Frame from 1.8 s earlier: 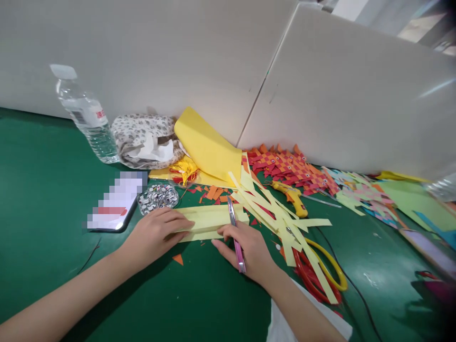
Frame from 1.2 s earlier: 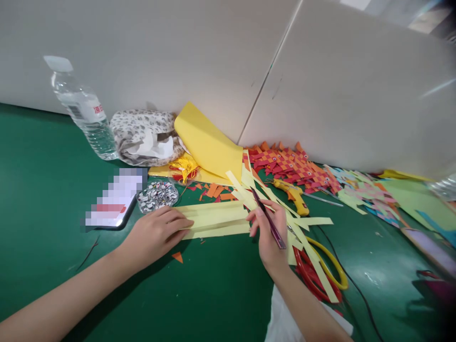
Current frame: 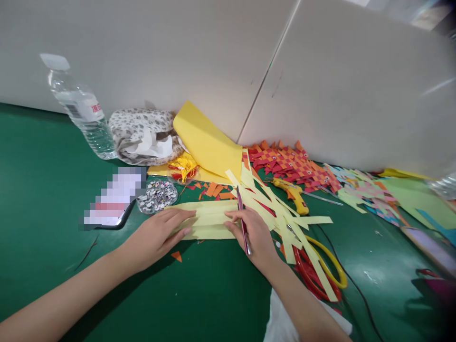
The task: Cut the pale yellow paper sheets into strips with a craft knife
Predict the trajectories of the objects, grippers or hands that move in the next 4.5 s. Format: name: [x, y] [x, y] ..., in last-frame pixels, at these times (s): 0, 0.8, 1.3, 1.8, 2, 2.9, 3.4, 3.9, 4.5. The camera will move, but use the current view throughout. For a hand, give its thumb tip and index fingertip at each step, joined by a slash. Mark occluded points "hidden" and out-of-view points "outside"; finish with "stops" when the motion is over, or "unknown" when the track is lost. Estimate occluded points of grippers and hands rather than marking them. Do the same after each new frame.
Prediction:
pink craft knife: [244, 222] [278, 225] [257, 215] [240, 220] [240, 218] [274, 210] [253, 218] [245, 218] [273, 211]
right hand: [231, 225]/[231, 220] [282, 215]/[259, 209] [256, 213]/[256, 218] [233, 219]/[236, 225] [235, 217]/[239, 223] [272, 207]/[278, 214] [248, 216]/[253, 224] [242, 216]/[246, 222] [271, 208]/[277, 216]

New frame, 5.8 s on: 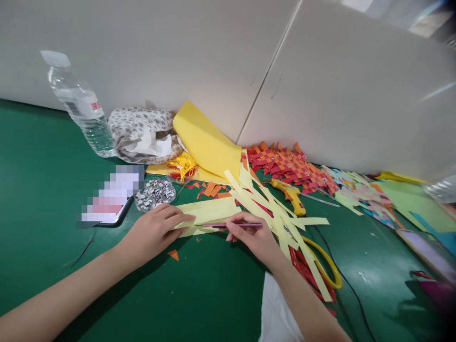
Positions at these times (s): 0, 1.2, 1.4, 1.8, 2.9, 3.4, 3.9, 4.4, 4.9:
pink craft knife: [235, 225] [253, 216] [250, 217] [256, 215] [254, 217] [251, 217] [260, 214] [250, 216] [251, 215]
right hand: [233, 227]/[231, 230] [256, 214]/[257, 221] [252, 214]/[253, 221] [260, 214]/[261, 219] [257, 213]/[258, 220] [255, 212]/[257, 221] [264, 211]/[268, 218] [254, 213]/[257, 221] [254, 212]/[258, 221]

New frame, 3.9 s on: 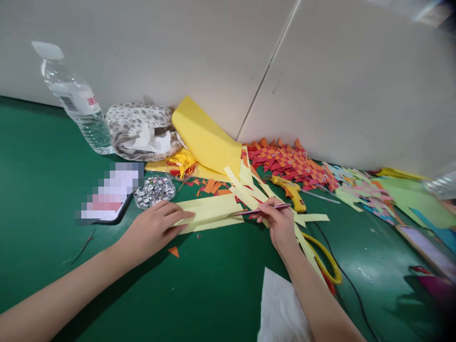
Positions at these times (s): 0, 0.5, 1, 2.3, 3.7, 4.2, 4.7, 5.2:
pink craft knife: [261, 211] [251, 213] [252, 212] [260, 210] [298, 211] [253, 215] [233, 221] [252, 214]
left hand: [188, 227]/[198, 219] [187, 227]/[197, 219] [187, 227]/[197, 219] [187, 226]/[198, 219] [180, 230]/[196, 226] [179, 233]/[196, 227] [183, 232]/[199, 228] [183, 231]/[199, 228]
right hand: [265, 207]/[269, 215] [255, 209]/[258, 218] [255, 209]/[258, 217] [263, 207]/[267, 215] [301, 206]/[302, 214] [256, 211]/[257, 219] [233, 221]/[236, 227] [254, 213]/[258, 221]

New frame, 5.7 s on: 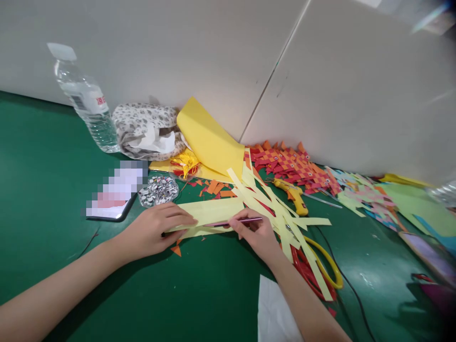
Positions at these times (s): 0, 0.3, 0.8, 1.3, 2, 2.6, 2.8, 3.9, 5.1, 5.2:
pink craft knife: [235, 222] [247, 218] [264, 214] [259, 216] [232, 222] [257, 215] [241, 217] [228, 221] [221, 223] [226, 221]
left hand: [186, 230]/[202, 227] [186, 230]/[201, 227] [186, 230]/[202, 227] [183, 235]/[201, 218] [180, 231]/[198, 226] [180, 232]/[196, 225] [179, 233]/[194, 225] [182, 231]/[194, 223] [176, 233]/[198, 223] [176, 233]/[198, 222]
right hand: [234, 223]/[236, 230] [248, 217]/[252, 224] [267, 210]/[271, 219] [260, 213]/[263, 221] [228, 221]/[232, 230] [258, 210]/[261, 219] [244, 216]/[244, 225] [226, 218]/[231, 228] [221, 220]/[225, 230] [226, 218]/[231, 228]

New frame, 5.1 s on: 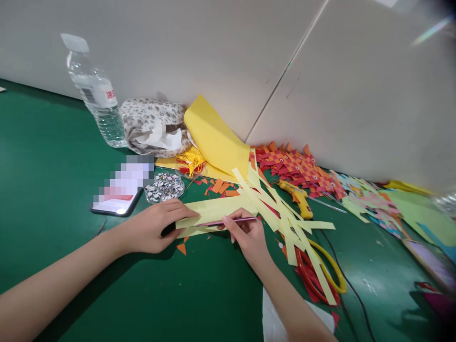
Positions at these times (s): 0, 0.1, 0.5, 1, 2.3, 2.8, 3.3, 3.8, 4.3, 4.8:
pink craft knife: [229, 222] [233, 221] [250, 221] [231, 220] [222, 221] [225, 219] [237, 220] [215, 222] [216, 221] [229, 218]
left hand: [182, 231]/[204, 221] [182, 230]/[204, 220] [182, 231]/[205, 219] [183, 231]/[205, 220] [184, 239]/[198, 220] [184, 238]/[197, 219] stops
right hand: [229, 220]/[232, 230] [234, 218]/[237, 228] [248, 216]/[251, 227] [232, 218]/[237, 228] [224, 216]/[228, 228] [227, 214]/[232, 225] [237, 215]/[239, 226] [216, 220]/[220, 230] [216, 220]/[220, 230] [232, 214]/[238, 226]

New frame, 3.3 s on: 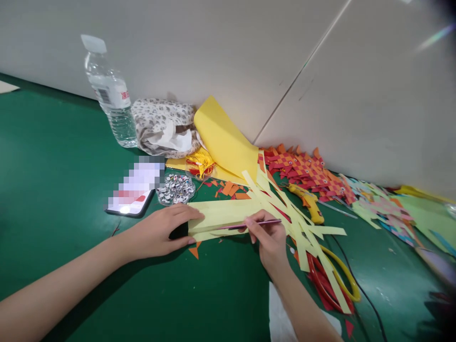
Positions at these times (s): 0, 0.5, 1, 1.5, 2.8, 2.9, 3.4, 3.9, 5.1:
pink craft knife: [252, 225] [229, 227] [230, 226] [243, 223] [242, 225] [233, 226] [240, 225] [229, 227] [233, 227]
left hand: [197, 242]/[209, 221] [197, 242]/[210, 222] [189, 235]/[208, 222] [188, 236]/[208, 222] [188, 236]/[207, 221] [188, 236]/[208, 221] [188, 236]/[207, 221] [188, 236]/[207, 221] [183, 255]/[195, 249]
right hand: [252, 220]/[253, 232] [230, 225]/[234, 235] [230, 225]/[234, 235] [247, 220]/[251, 231] [242, 222]/[246, 233] [235, 222]/[239, 234] [243, 221]/[246, 232] [229, 225]/[233, 235] [235, 223]/[238, 236]

